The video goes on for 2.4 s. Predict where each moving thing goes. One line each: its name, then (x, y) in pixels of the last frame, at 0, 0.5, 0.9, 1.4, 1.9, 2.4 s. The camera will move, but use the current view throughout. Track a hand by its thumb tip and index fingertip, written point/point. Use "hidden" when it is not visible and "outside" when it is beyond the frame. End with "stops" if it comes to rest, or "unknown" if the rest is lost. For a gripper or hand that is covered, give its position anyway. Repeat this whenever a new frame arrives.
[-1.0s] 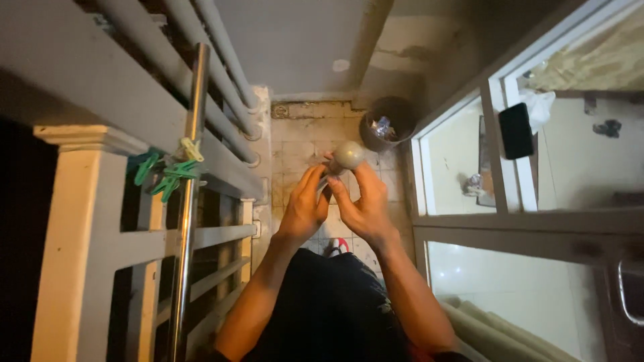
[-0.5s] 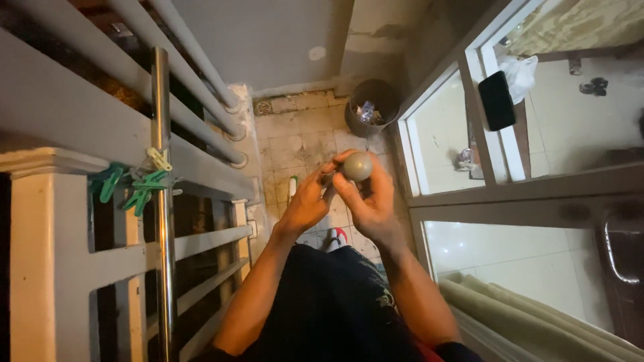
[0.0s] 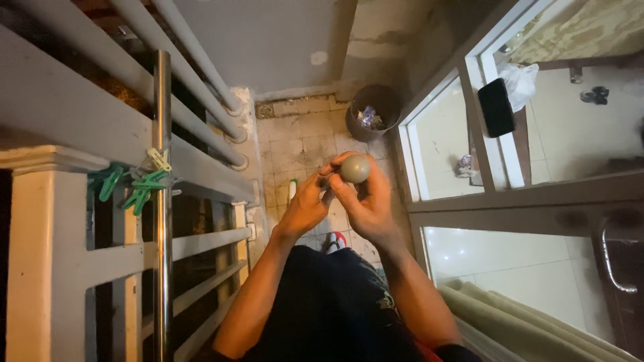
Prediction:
long pole handle with rounded gray cap: (350, 172) (346, 172) (344, 171) (340, 173) stops
left hand: (337, 188)/(339, 168) (335, 188)/(336, 174) (331, 189)/(331, 173) (328, 190)/(329, 174) stops
right hand: (335, 180)/(336, 163) (331, 181)/(331, 164) (326, 181)/(327, 161) (323, 184)/(324, 163) stops

